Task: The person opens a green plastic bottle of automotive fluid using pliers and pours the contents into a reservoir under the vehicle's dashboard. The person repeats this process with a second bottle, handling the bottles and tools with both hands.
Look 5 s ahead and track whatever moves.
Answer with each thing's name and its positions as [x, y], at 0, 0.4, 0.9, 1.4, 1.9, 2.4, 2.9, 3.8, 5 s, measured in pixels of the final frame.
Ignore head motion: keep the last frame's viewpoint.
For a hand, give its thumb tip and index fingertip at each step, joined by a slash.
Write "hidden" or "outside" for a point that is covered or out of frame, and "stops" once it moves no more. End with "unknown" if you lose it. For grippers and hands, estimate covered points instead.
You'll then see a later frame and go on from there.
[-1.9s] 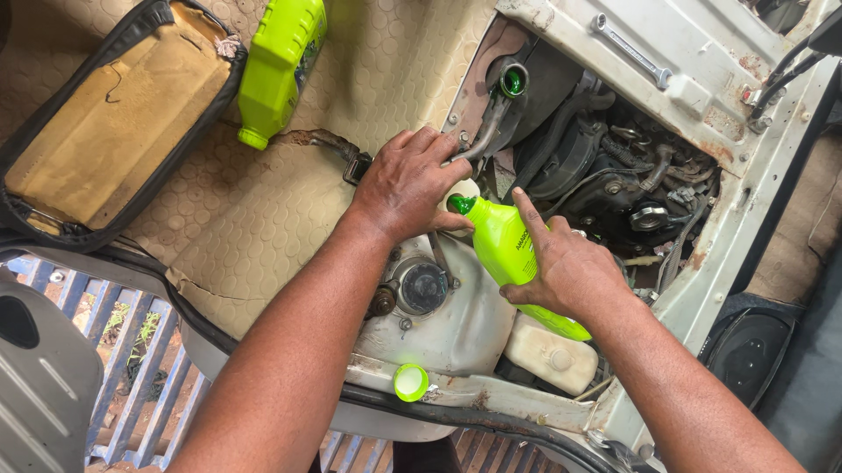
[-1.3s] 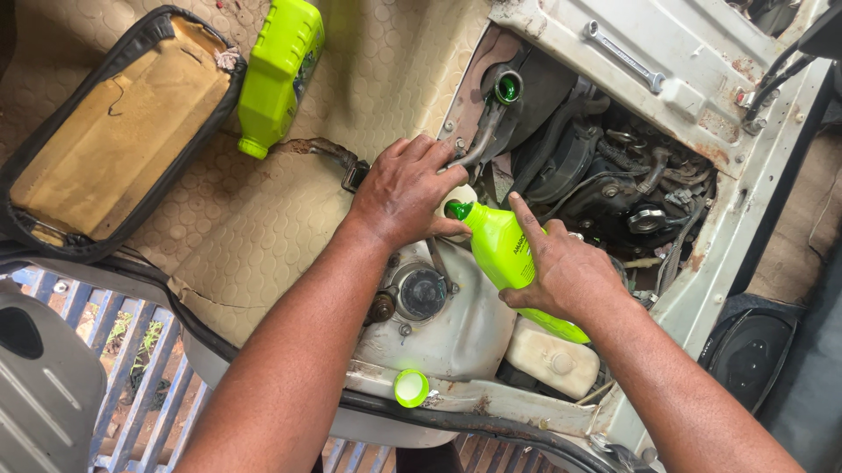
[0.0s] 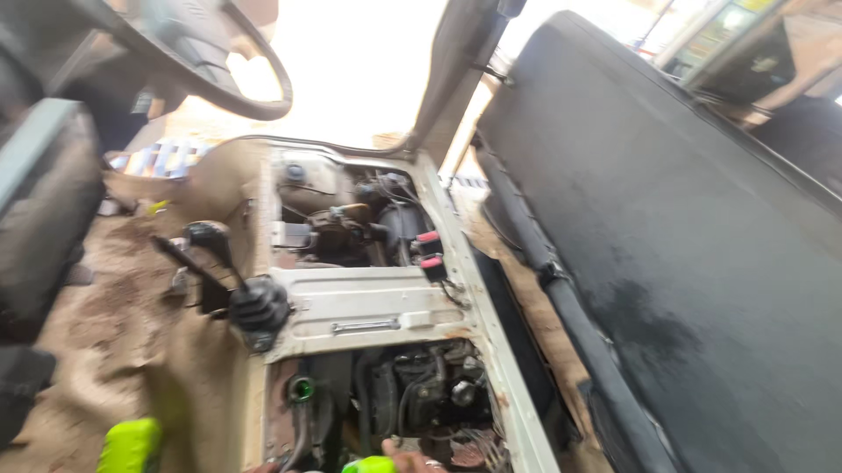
lime green plastic bottle: [372, 466] [408, 430] [448, 388] [455, 376] [441, 358] [423, 351] stops
left hand: [369, 430]/[376, 414] [390, 447]/[391, 436] [352, 418]/[340, 386] [335, 417]/[326, 404] [344, 413]/[333, 389] [353, 419]/[338, 385] [352, 419]/[338, 386] [352, 420]/[336, 386] [351, 417]/[336, 394]

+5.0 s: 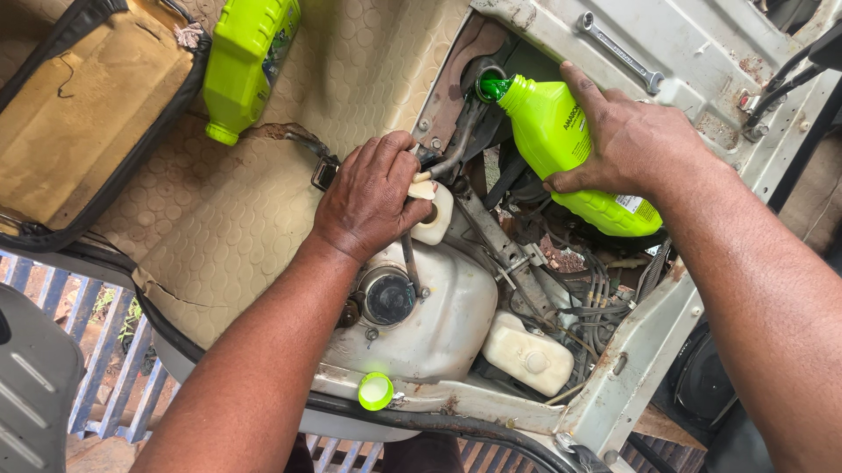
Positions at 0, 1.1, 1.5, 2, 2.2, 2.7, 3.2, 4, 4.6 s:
lime green plastic bottle: [570, 148] [569, 149] [572, 149] [572, 147] [573, 147] [574, 146] [574, 139] [580, 131] [598, 215]
left hand: [424, 203]/[412, 163] [424, 203]/[411, 163] [425, 203]/[413, 163] [427, 206]/[417, 165] [427, 206]/[416, 167] [425, 207]/[416, 168] [424, 208]/[417, 169] [425, 208]/[416, 172] [403, 198]/[389, 171]
right hand: [556, 196]/[573, 63] [555, 195]/[574, 61] [558, 195]/[573, 60] [556, 196]/[572, 60] [557, 194]/[571, 60] [561, 190]/[569, 57] [556, 179]/[562, 51] [548, 159]/[554, 62] [550, 235]/[645, 208]

